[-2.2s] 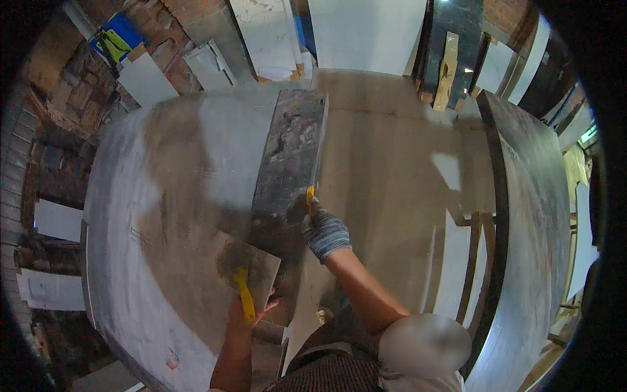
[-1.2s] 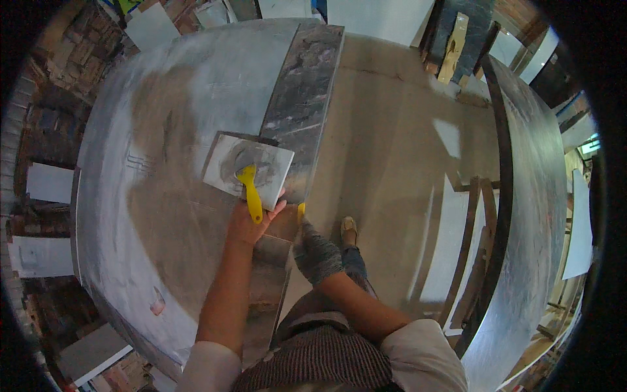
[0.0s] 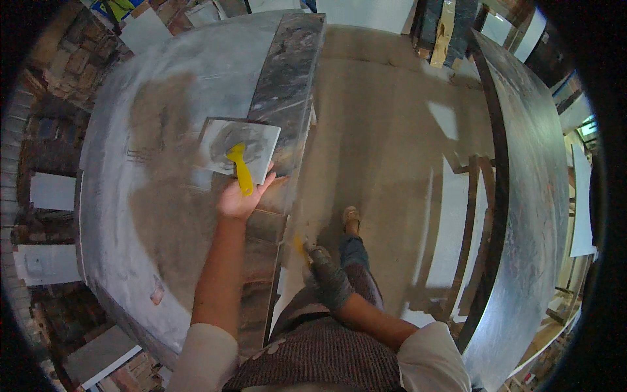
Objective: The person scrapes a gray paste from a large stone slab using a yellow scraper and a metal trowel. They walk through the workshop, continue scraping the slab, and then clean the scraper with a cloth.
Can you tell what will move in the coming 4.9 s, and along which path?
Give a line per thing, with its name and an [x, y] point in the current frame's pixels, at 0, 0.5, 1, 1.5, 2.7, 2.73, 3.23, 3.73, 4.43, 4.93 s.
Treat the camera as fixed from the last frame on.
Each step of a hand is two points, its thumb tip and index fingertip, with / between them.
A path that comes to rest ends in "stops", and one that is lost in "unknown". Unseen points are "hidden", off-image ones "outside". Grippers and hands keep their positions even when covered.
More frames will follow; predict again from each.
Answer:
white square mixing board with gray paste: [240, 150] [241, 148] [243, 147] [243, 147] [229, 185] [229, 193] [244, 236] [272, 272] [239, 308] [222, 327]
yellow-handled putty scraper: [241, 166] [245, 165] [246, 163] [247, 163] [244, 209] [247, 216] [274, 265] [289, 307] [280, 350] [287, 243]
narrow yellow utility knife: [301, 246] [304, 202] [295, 193] [297, 193] [341, 274] [340, 273] [292, 299] [302, 344] [307, 356] [304, 258]
left hand: [235, 170]/[250, 155] [243, 166]/[256, 152] [242, 165]/[259, 151] [244, 164]/[260, 151] [247, 206]/[260, 189] [257, 217]/[263, 200] [286, 279]/[279, 259] [311, 315]/[310, 298] [271, 341]/[264, 325] [230, 343]/[230, 331]
right hand: [300, 272]/[305, 251] [322, 198]/[322, 189] [307, 186]/[310, 174] [309, 184]/[312, 174] [312, 276]/[312, 267] [311, 277]/[310, 266] [291, 304]/[286, 272] [307, 342]/[306, 314] [300, 367]/[296, 348] [294, 267]/[297, 249]

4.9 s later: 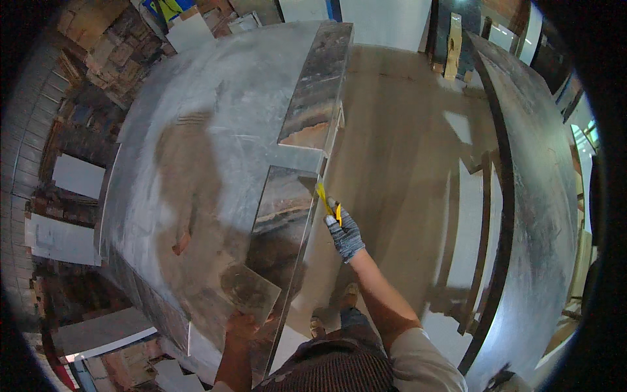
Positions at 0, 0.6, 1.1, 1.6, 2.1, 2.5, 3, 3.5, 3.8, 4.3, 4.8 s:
white square mixing board with gray paste: [245, 292] [245, 284] [247, 283] [247, 282] [245, 278] [246, 281] [246, 306] [236, 335] [231, 347] [249, 342] [238, 353]
yellow-handled putty scraper: [323, 197] [319, 198] [311, 254] [305, 264] [295, 313] [313, 312] [277, 338] [260, 347] [258, 347] [265, 367] [244, 381]
narrow yellow utility knife: [338, 213] [332, 214] [323, 272] [318, 284] [305, 328] [322, 331] [298, 334] [277, 339] [276, 344] [281, 362] [254, 388]
left hand: [251, 310]/[252, 299] [249, 315]/[258, 299] [251, 314]/[257, 295] [253, 314]/[257, 292] [249, 311]/[257, 290] [258, 310]/[262, 292] [268, 344]/[267, 330] [253, 366]/[252, 347] [250, 380]/[252, 362] [260, 376]/[260, 359] [249, 383]/[253, 368]
right hand: [328, 219]/[332, 205] [322, 220]/[327, 209] [317, 275]/[318, 261] [308, 287]/[311, 272] [301, 326]/[302, 315] [316, 333]/[320, 319] [289, 345]/[284, 338] [271, 355]/[268, 346] [270, 362]/[267, 351] [273, 374]/[271, 369] [248, 391]/[246, 377]

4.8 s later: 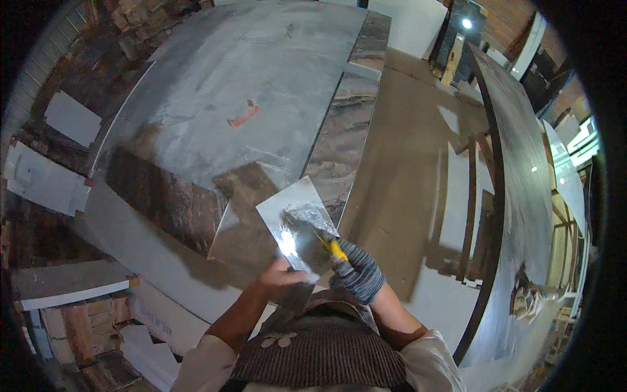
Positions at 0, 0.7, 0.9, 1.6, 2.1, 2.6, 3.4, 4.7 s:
white square mixing board with gray paste: [299, 227] [295, 238] [293, 236] [275, 236] [274, 231] [275, 230] [276, 230] [278, 225]
yellow-handled putty scraper: [325, 243] [297, 262] [330, 238] [346, 195] [335, 237] [332, 262] [309, 293] [298, 259]
narrow yellow utility knife: [338, 251] [297, 284] [347, 252] [352, 210] [343, 253] [341, 279] [318, 309] [316, 255]
left hand: [308, 274]/[313, 251] [292, 285]/[298, 269] [289, 278]/[295, 261] [268, 269]/[280, 250] [268, 259]/[278, 243] [273, 258]/[280, 241] [279, 256]/[285, 240] [284, 265]/[288, 246]
right hand: [332, 256]/[325, 239] [313, 293]/[310, 270] [337, 263]/[338, 245] [344, 216]/[350, 203] [339, 259]/[342, 243] [334, 282]/[339, 267] [311, 311]/[316, 295] [308, 267]/[303, 264]

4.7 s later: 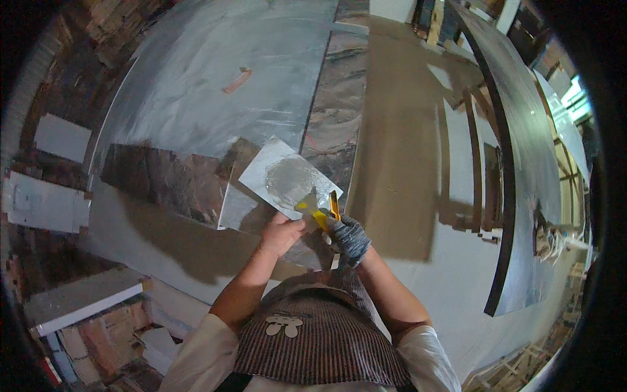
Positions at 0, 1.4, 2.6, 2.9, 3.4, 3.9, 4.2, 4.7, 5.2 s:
white square mixing board with gray paste: [289, 182] [287, 184] [285, 184] [289, 184] [277, 218] [271, 221] stops
yellow-handled putty scraper: [315, 214] [353, 242] [341, 215] [295, 204] [282, 230] [275, 243] stops
narrow yellow utility knife: [334, 206] [367, 258] [353, 235] [304, 228] [379, 89] [369, 48] stops
left hand: [301, 223]/[302, 203] [302, 218]/[299, 194] [299, 215]/[297, 194] [305, 222]/[298, 203] [272, 222]/[282, 219] [268, 222]/[278, 219] [270, 212]/[281, 210] stops
right hand: [327, 220]/[321, 219] [359, 263]/[361, 250] [343, 242]/[350, 220] [308, 238]/[307, 216] [385, 108]/[385, 94] [372, 54]/[374, 51] [370, 56]/[370, 53] stops

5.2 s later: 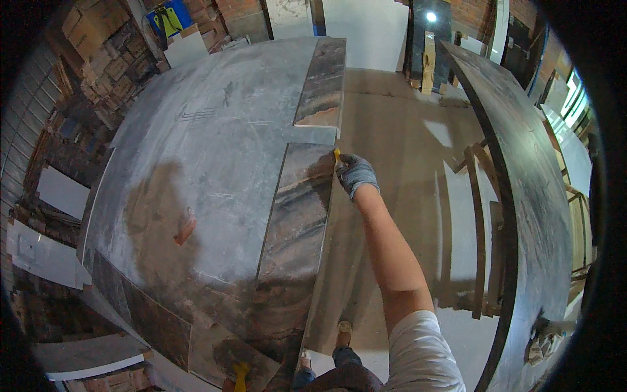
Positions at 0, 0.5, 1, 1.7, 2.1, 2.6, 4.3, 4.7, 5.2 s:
yellow-handled putty scraper: [240, 377] [239, 379] [238, 374] [240, 369] [241, 365] [241, 363] [239, 361] stops
narrow yellow utility knife: [337, 156] [333, 176] [326, 222] [311, 292] [304, 329] [296, 362] outside outside outside
left hand: [237, 350]/[249, 347] [234, 359]/[247, 356] [230, 370]/[243, 367] [238, 370]/[252, 360] [245, 374]/[251, 362] [247, 371]/[251, 357] [246, 369]/[251, 356] stops
right hand: [340, 166]/[341, 159] [333, 191]/[336, 181] [324, 238]/[326, 229] [310, 313]/[314, 296] [304, 348]/[307, 332] [296, 384]/[300, 366] outside outside outside

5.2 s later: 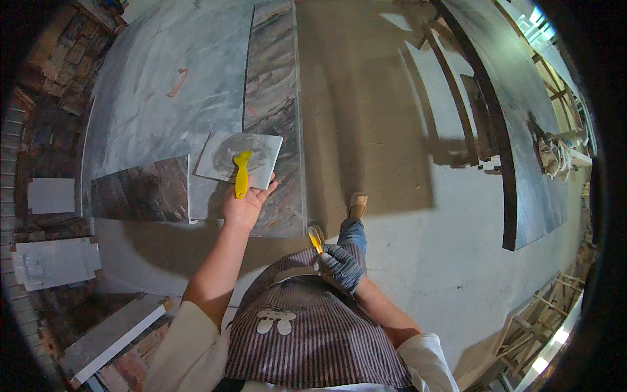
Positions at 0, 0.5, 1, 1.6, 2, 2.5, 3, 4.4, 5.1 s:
narrow yellow utility knife: [315, 241] [308, 237] [308, 205] [329, 188] [322, 229] [313, 233] [309, 226] [307, 211] [350, 237]
right hand: [323, 256]/[319, 255] [314, 249]/[312, 248] [314, 217]/[311, 211] [336, 203]/[332, 202] [342, 223]/[331, 214] [330, 221]/[324, 217] [324, 211]/[318, 208] [322, 187]/[316, 185] [360, 244]/[360, 239]

